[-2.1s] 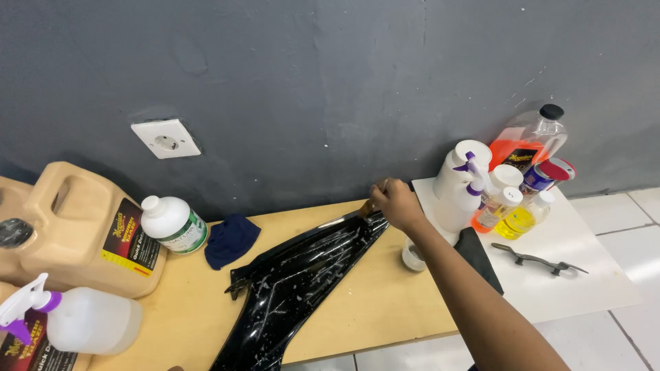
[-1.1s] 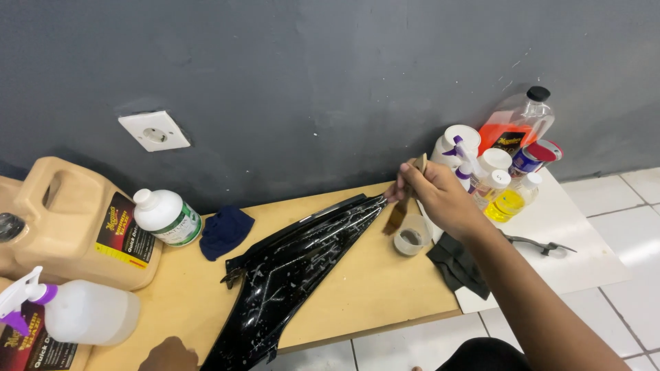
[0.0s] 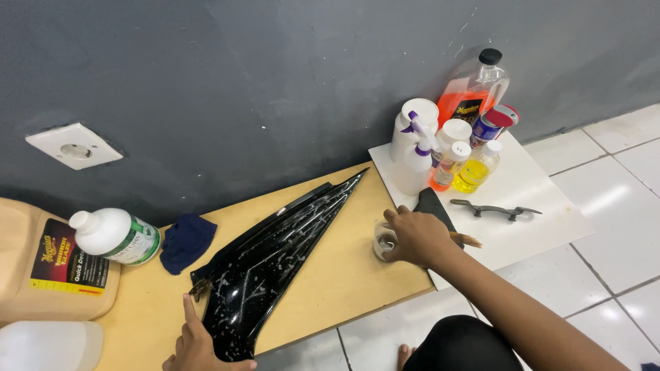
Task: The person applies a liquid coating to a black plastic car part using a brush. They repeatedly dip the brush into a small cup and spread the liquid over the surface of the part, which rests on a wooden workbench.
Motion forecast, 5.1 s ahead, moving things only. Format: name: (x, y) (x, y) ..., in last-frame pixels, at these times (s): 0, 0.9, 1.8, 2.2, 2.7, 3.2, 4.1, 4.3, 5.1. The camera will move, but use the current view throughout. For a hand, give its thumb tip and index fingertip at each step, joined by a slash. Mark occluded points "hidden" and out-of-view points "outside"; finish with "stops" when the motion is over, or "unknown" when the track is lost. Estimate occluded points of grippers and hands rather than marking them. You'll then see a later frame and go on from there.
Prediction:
wooden-handled paint brush: (454, 238) (427, 194) (359, 208) (354, 198) (428, 199) (435, 237) hidden hidden (503, 233)
glossy black plastic body panel: (258, 268) (261, 265) (254, 266) (243, 265) (273, 264) (291, 269) (289, 275) (290, 274) (279, 280)
small clear plastic cup: (386, 241) (374, 184) stops
dark gray cloth: (433, 214) (433, 214) (433, 214) (433, 214) (433, 214) (433, 214) (433, 214) (428, 243) (448, 228)
left hand: (258, 366)/(183, 294) (193, 319)/(183, 298) (256, 339)/(181, 306) (240, 351)/(166, 324) (240, 347)/(182, 299) (251, 339)/(221, 290) (250, 343)/(219, 278) (253, 339)/(212, 282) (236, 346)/(199, 288)
right hand: (382, 259)/(390, 226) (368, 193)/(383, 174) (325, 210)/(346, 214) (315, 180)/(345, 193) (396, 207)/(422, 220) (405, 247)/(450, 261) (411, 206)/(417, 197) (414, 224)/(442, 218) (464, 224)/(454, 209)

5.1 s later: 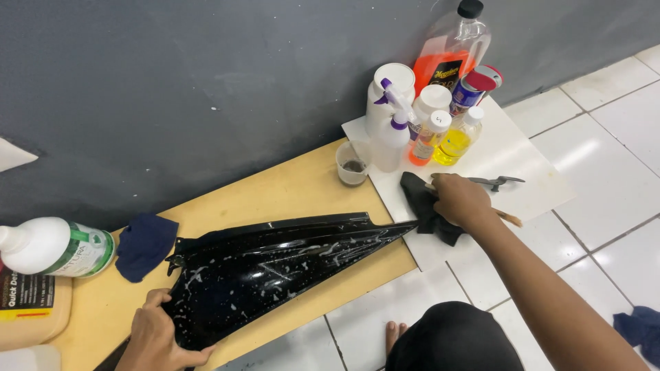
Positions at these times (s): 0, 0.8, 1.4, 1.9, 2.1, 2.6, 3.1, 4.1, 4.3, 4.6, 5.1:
wooden-handled paint brush: (487, 209) (340, 193) (295, 216) (323, 211) (284, 221) (304, 236) (282, 250) (271, 256) (286, 252) (310, 245) (298, 250)
dark gray cloth: (429, 209) (443, 212) stops
left hand: (213, 350)/(166, 295) (223, 347)/(174, 270) (246, 329)/(188, 265) (247, 332)/(186, 272) (244, 328)/(182, 276) (245, 331)/(177, 282) (244, 333)/(172, 291) stops
right hand: (446, 202)/(435, 187) (342, 138)/(332, 185) (303, 190)/(295, 209) (326, 191)/(326, 213) (284, 195)/(284, 216) (307, 212)/(305, 233) (285, 227)/(283, 244) (272, 236)/(273, 254) (289, 231)/(290, 248) (303, 226)/(314, 244) (282, 249)/(293, 268)

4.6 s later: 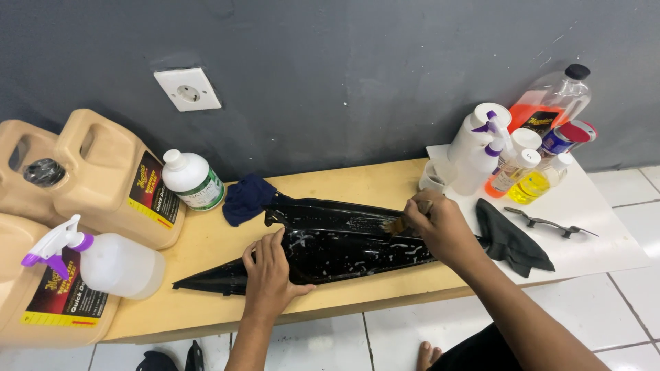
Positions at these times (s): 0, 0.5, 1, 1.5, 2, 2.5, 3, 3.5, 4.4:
wooden-handled paint brush: (408, 220) (400, 220) (387, 220) (424, 223) (403, 219) (436, 218) (419, 216) (432, 216) (430, 213)
right hand: (408, 203)/(411, 220) (388, 215)/(391, 234) (392, 206)/(387, 217) (424, 206)/(438, 225) (409, 201)/(405, 226) (435, 201)/(453, 215) (410, 211)/(418, 235) (432, 201)/(436, 221) (421, 205)/(428, 223)

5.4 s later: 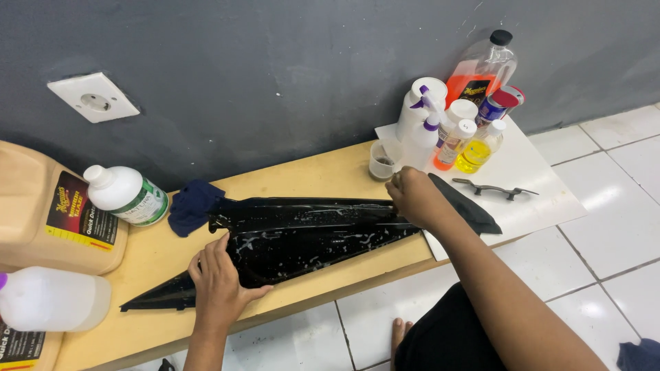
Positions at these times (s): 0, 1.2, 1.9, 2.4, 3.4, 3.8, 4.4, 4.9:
wooden-handled paint brush: (397, 193) (395, 195) (376, 204) (402, 198) (392, 203) (402, 197) (389, 201) (406, 194)
right hand: (386, 183)/(399, 194) (385, 181)/(391, 193) (372, 184)/(375, 204) (395, 183)/(407, 195) (387, 184)/(389, 200) (392, 186)/(399, 196) (387, 182)/(387, 198) (395, 186)/(403, 195)

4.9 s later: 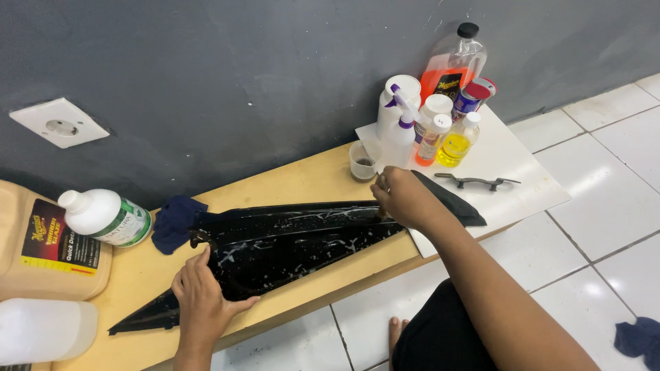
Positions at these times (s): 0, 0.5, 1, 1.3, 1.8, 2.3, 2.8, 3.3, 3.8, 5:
wooden-handled paint brush: (383, 196) (349, 211) (386, 207) (400, 207) (425, 211) (412, 215) (433, 217) (427, 222) (453, 216) (428, 199)
right hand: (371, 188)/(380, 197) (342, 198)/(349, 214) (382, 192)/(384, 206) (400, 194)/(400, 207) (428, 197)/(424, 208) (417, 205)/(406, 214) (440, 209)/(433, 214) (432, 215)/(422, 224) (454, 210)/(446, 214) (424, 190)/(419, 198)

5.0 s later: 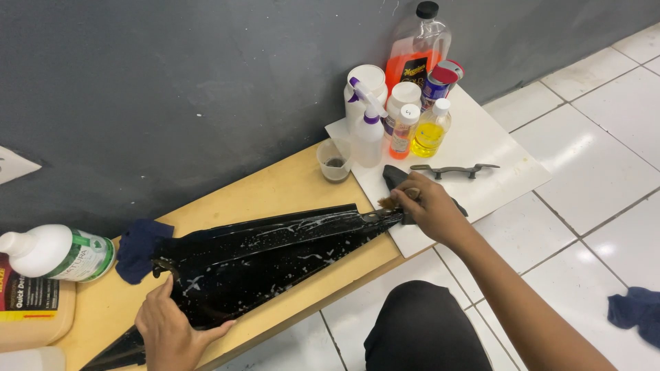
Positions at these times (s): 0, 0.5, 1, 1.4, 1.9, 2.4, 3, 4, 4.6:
wooden-handled paint brush: (400, 199) (389, 206) (406, 203) (402, 208) (414, 203) (399, 210) (371, 207) (371, 209) (348, 209)
right hand: (394, 190)/(391, 198) (393, 186)/(387, 200) (400, 192)/(399, 203) (411, 185)/(402, 198) (411, 192)/(408, 202) (406, 192)/(399, 204) (368, 200)/(366, 205) (366, 205)/(368, 208) (352, 198)/(346, 205)

